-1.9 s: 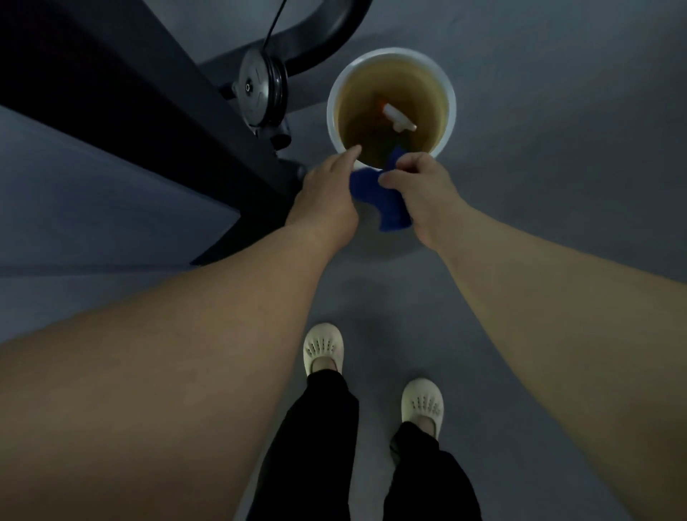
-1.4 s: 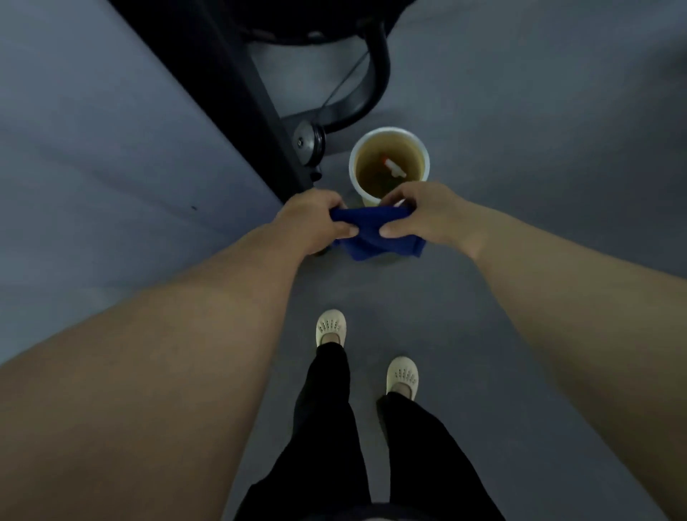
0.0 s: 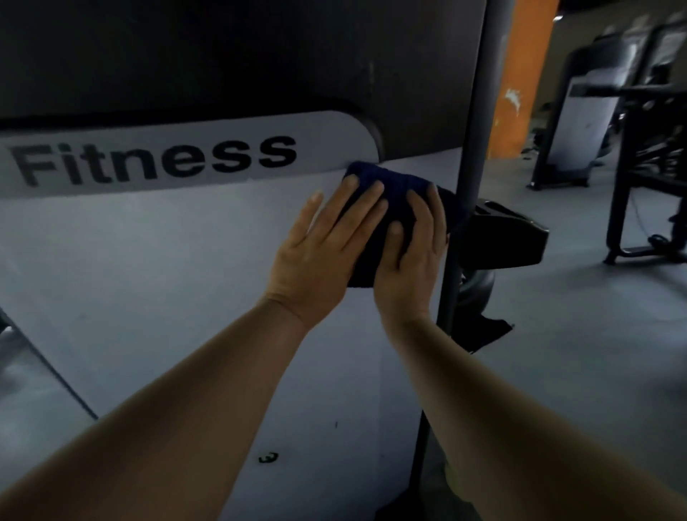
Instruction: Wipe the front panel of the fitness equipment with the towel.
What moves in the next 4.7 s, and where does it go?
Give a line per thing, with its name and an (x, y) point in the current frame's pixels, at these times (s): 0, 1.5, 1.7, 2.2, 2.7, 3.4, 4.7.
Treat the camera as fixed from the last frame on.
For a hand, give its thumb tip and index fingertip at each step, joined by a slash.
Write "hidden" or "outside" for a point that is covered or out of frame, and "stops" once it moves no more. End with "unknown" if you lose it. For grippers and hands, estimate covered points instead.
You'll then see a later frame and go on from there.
dark blue towel: (395, 215) (414, 206) (407, 209) (387, 213) (367, 220) (342, 227) (275, 241)
left hand: (356, 239)/(374, 195) (396, 239)/(402, 177) (386, 245)/(390, 185) (361, 245)/(360, 187) (330, 256)/(322, 203) (302, 267)/(288, 218) (258, 328)/(161, 233)
right hand: (399, 224)/(412, 198) (420, 200)/(446, 165) (410, 209)/(440, 173) (391, 209)/(421, 172) (364, 222)/(395, 182) (336, 233)/(365, 189) (258, 242)/(228, 202)

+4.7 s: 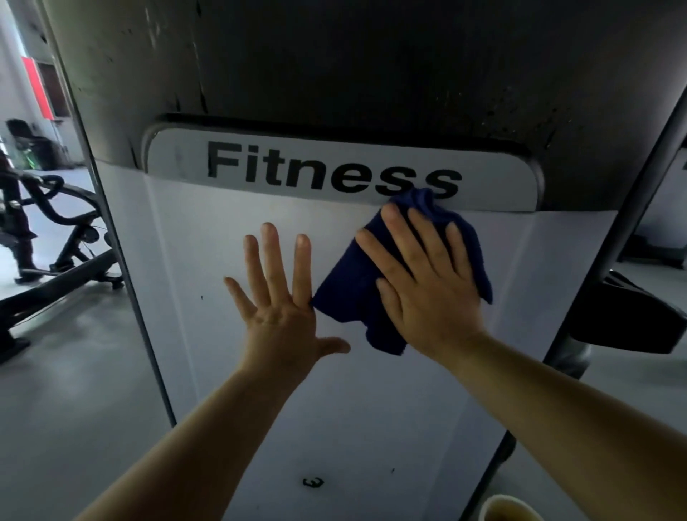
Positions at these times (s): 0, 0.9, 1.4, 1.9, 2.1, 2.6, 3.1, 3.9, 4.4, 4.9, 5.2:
dark blue towel: (399, 269) (412, 276) (341, 264) (314, 263) (300, 256) (262, 254) (233, 253) (152, 226) (149, 236) (142, 226) (143, 241)
left hand: (353, 350)/(294, 238) (322, 343)/(275, 239) (310, 329)/(252, 243) (296, 337)/(220, 249) (291, 340)/(217, 251) (282, 342)/(184, 269) (269, 336)/(165, 311) (216, 349)/(178, 307) (207, 371)/(176, 312) (215, 372)/(185, 327) (211, 376)/(182, 328)
right hand: (383, 266)/(369, 222) (389, 282)/(355, 249) (320, 268)/(285, 230) (299, 264)/(261, 232) (277, 255)/(237, 225) (239, 259)/(198, 215) (204, 261)/(158, 218) (121, 235)/(83, 188) (119, 241)/(83, 210) (107, 230)/(83, 200) (111, 263)/(85, 212)

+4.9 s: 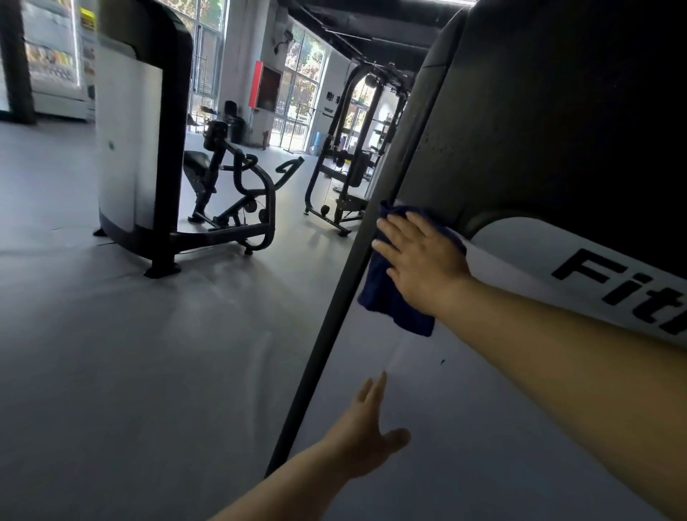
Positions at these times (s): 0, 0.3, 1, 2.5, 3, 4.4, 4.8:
dark blue towel: (408, 269) (396, 279) (405, 302) (469, 368) (496, 416) (634, 497) outside
left hand: (411, 432)/(385, 366) (406, 435)/(382, 365) (413, 431)/(380, 364) (389, 408)/(390, 352) (400, 399)/(405, 347) (498, 433)/(578, 349) (496, 424)/(633, 364)
right hand: (382, 261)/(370, 228) (364, 287)/(363, 237) (382, 306)/(365, 268) (449, 369)/(444, 321) (479, 419)/(478, 367) (610, 482)/(601, 428) (627, 507)/(654, 469)

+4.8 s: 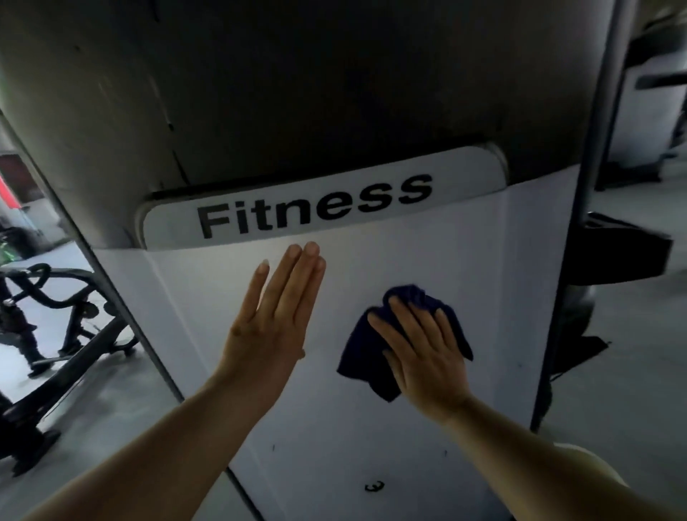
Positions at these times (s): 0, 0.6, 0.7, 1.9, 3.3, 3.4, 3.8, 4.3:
dark blue towel: (399, 338) (380, 279) (398, 301) (489, 281) (534, 287) (536, 284) (524, 322) (510, 356)
left hand: (290, 355)/(303, 255) (286, 352)/(303, 254) (279, 348)/(302, 252) (371, 287)/(433, 226) (423, 317)/(470, 233) (422, 337)/(470, 257) (423, 347)/(473, 275) (420, 368)/(470, 325)
right hand: (386, 337)/(376, 303) (366, 277)/(359, 237) (385, 297)/(372, 262) (483, 273)/(497, 232) (518, 286)/(531, 249) (517, 284)/(534, 247) (504, 319)/(525, 281) (487, 357)/(518, 322)

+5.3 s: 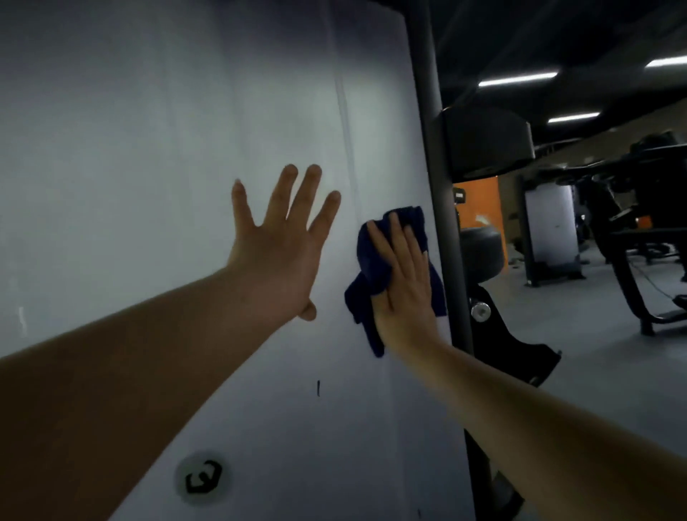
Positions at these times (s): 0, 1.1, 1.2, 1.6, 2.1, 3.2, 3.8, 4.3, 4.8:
dark blue towel: (393, 275) (397, 193) (393, 219) (386, 223) (383, 200) (286, 183) (250, 205) (231, 207) (183, 189)
left hand: (313, 315)/(327, 183) (316, 272)/(290, 116) (317, 271)/(291, 115) (320, 270)/(294, 117) (325, 267)/(272, 118) (228, 278)/(161, 128) (215, 291)/(126, 145) (197, 311)/(87, 178) (195, 303)/(36, 216)
right hand: (374, 274)/(375, 223) (385, 190)/(395, 129) (377, 211)/(378, 160) (365, 210)/(368, 166) (368, 186)/(359, 144) (253, 185)/(229, 139) (216, 204)/(196, 165) (204, 213)/(162, 189) (141, 185)/(106, 153)

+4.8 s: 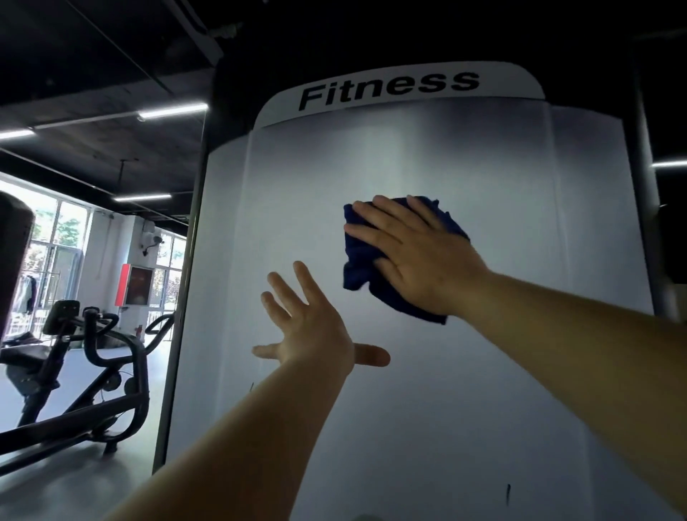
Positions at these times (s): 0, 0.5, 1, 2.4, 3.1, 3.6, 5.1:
dark blue towel: (405, 256) (358, 275) (325, 283) (284, 259) (281, 273) (257, 260) (211, 285)
left hand: (392, 356)/(297, 262) (360, 380)/(268, 292) (357, 376)/(257, 302) (327, 245)/(305, 205) (327, 256)/(298, 221) (295, 236)/(264, 211) (232, 258)/(217, 253)
right hand: (378, 250)/(353, 222) (330, 276)/(310, 247) (299, 290)/(272, 268) (355, 312)/(379, 214) (344, 337)/(380, 218) (346, 336)/(372, 219) (312, 376)/(304, 247)

